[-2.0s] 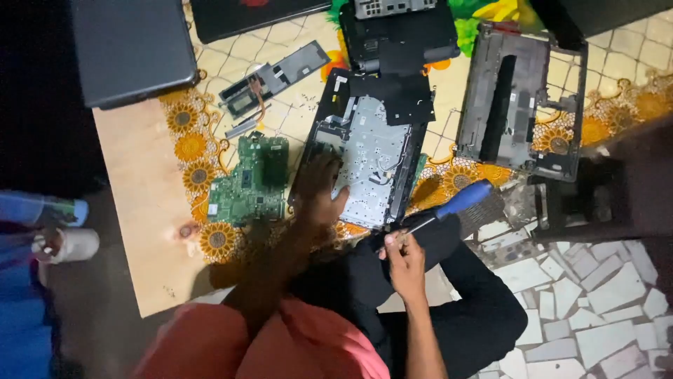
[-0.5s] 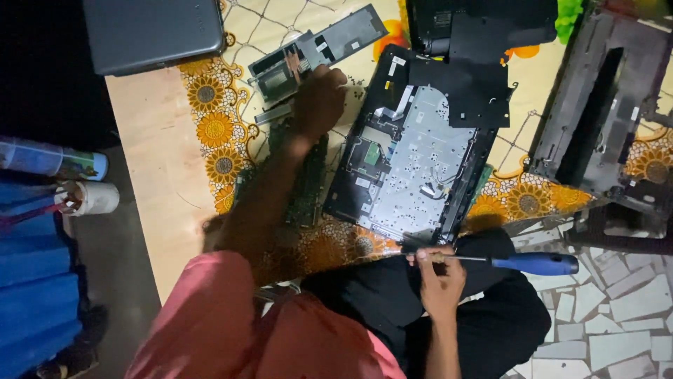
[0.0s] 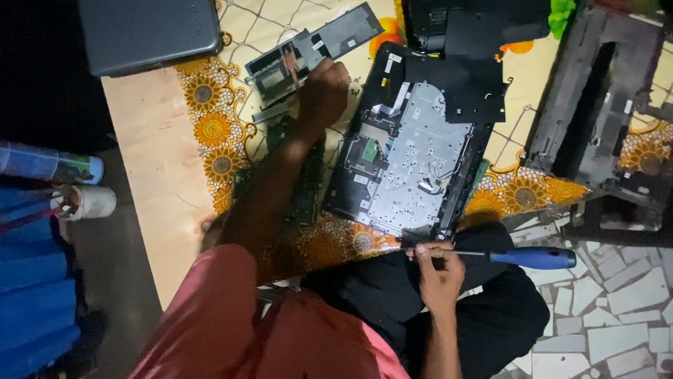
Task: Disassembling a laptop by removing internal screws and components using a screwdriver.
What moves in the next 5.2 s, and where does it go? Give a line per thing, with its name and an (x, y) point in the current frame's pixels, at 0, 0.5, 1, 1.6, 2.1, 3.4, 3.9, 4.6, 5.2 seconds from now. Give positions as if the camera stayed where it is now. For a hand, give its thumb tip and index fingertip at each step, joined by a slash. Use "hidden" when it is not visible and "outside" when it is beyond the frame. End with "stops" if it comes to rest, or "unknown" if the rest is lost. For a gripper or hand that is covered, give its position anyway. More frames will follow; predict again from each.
blue-handled screwdriver: (498, 256) (516, 241) (504, 237) (506, 236) (505, 230) (507, 228) (510, 230) (520, 248) (520, 253)
left hand: (334, 74)/(339, 79) (405, 191)/(411, 190) (409, 197)/(411, 196) (416, 200)/(420, 197) (420, 208)/(422, 195) (340, 98)/(349, 92) (330, 83)/(340, 84) (429, 199)/(435, 194) (430, 204)/(434, 199)
right hand: (421, 249)/(422, 253) (454, 208)/(450, 209) (437, 206)/(434, 209) (443, 204)/(435, 209) (443, 204)/(439, 210) (437, 207)/(435, 209) (438, 207)/(436, 210) (458, 210)/(452, 214) (457, 212)/(450, 212)

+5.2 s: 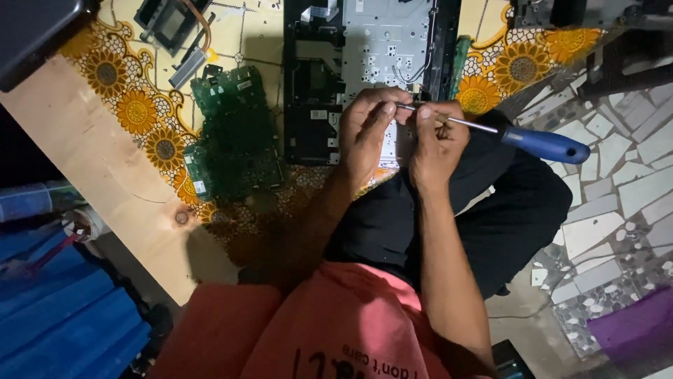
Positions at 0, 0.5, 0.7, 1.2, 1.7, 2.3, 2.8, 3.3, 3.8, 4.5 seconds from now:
blue-handled screwdriver: (508, 134) (507, 132) (503, 131) (505, 129) (501, 121) (496, 116) (492, 117) (496, 116) (576, 121) (556, 143)
left hand: (391, 105)/(394, 98) (372, 102)/(378, 96) (389, 113)/(389, 97) (391, 112)/(395, 102) (243, 18)/(255, 13) (277, 15)/(279, 9) (270, 0)/outside outside outside outside
right hand: (423, 106)/(417, 108) (427, 106)/(422, 109) (416, 105)/(412, 110) (417, 107)/(414, 111) (414, 108)/(416, 112) (412, 104)/(414, 107) (414, 102)/(418, 113) (413, 107)/(417, 112) (493, 97)/(495, 104) (482, 119)/(483, 126)

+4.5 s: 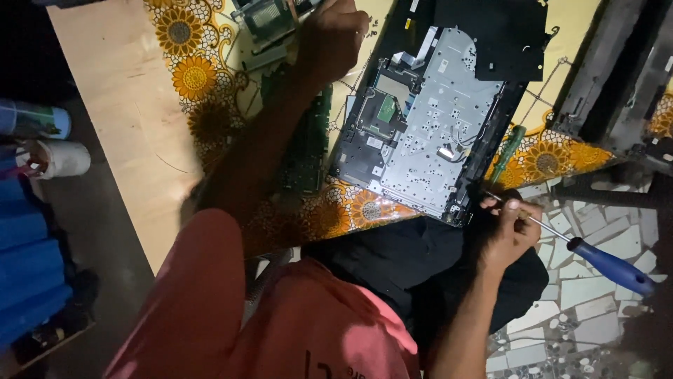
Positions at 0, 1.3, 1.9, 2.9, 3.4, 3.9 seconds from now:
blue-handled screwdriver: (574, 244) (545, 241) (546, 235) (517, 76) (489, 70) (484, 72)
left hand: (353, 19)/(356, 32) (445, 168)/(448, 166) (446, 175)/(452, 171) (399, 199)/(403, 162) stops
right hand: (517, 203)/(513, 208) (481, 190)/(472, 195) (480, 189)/(471, 193) (435, 82)/(435, 85) (422, 77)/(426, 81) (417, 78)/(422, 88)

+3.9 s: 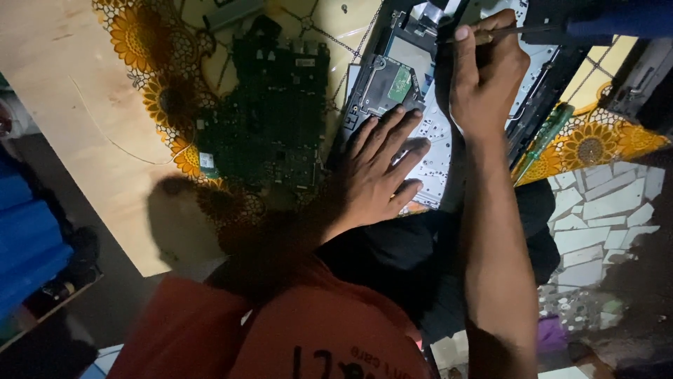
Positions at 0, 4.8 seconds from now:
left hand: (419, 185)/(428, 142) (424, 87)/(448, 56)

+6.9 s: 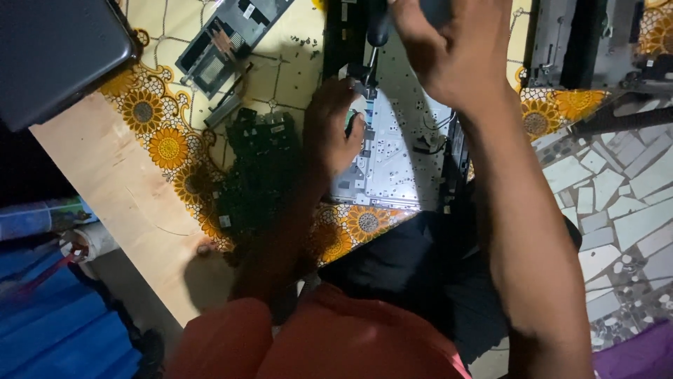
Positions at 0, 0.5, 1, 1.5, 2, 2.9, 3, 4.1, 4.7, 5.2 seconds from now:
blue-handled screwdriver: (377, 28) (376, 30) (374, 27) (416, 12) (477, 208) (540, 196) (533, 186) (492, 144) (487, 135) (488, 136)
left hand: (358, 117)/(359, 93) (358, 117)/(360, 93) (357, 115)/(360, 88) (356, 114)/(360, 88) (370, 104)/(369, 78) (441, 207)/(446, 204) (435, 202)/(437, 199) (387, 173)/(379, 182) (288, 37)/(292, 29) (288, 34)/(291, 33)
right hand: outside outside outside (434, 2)/outside (531, 206)/(550, 199) (467, 196)/(464, 189) (465, 190)/(462, 189) (405, 150)/(410, 152) stops

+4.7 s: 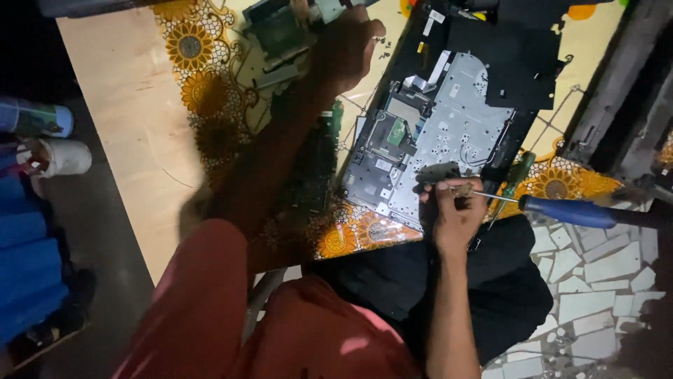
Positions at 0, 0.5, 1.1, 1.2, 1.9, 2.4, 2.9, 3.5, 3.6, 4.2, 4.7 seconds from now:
blue-handled screwdriver: (526, 203) (528, 205) (527, 204) (525, 204) (525, 193) (518, 181) (518, 177) (518, 182) stops
left hand: (370, 41)/(378, 35) (372, 38)/(375, 39) (368, 73)/(376, 53) (372, 82)/(381, 45) (384, 71)/(402, 18) (382, 55)/(403, 20) (392, 32)/(398, 26) (358, 43)/(372, 38) (369, 39)/(382, 36) (366, 32)/(373, 40) (373, 29)/(373, 35)

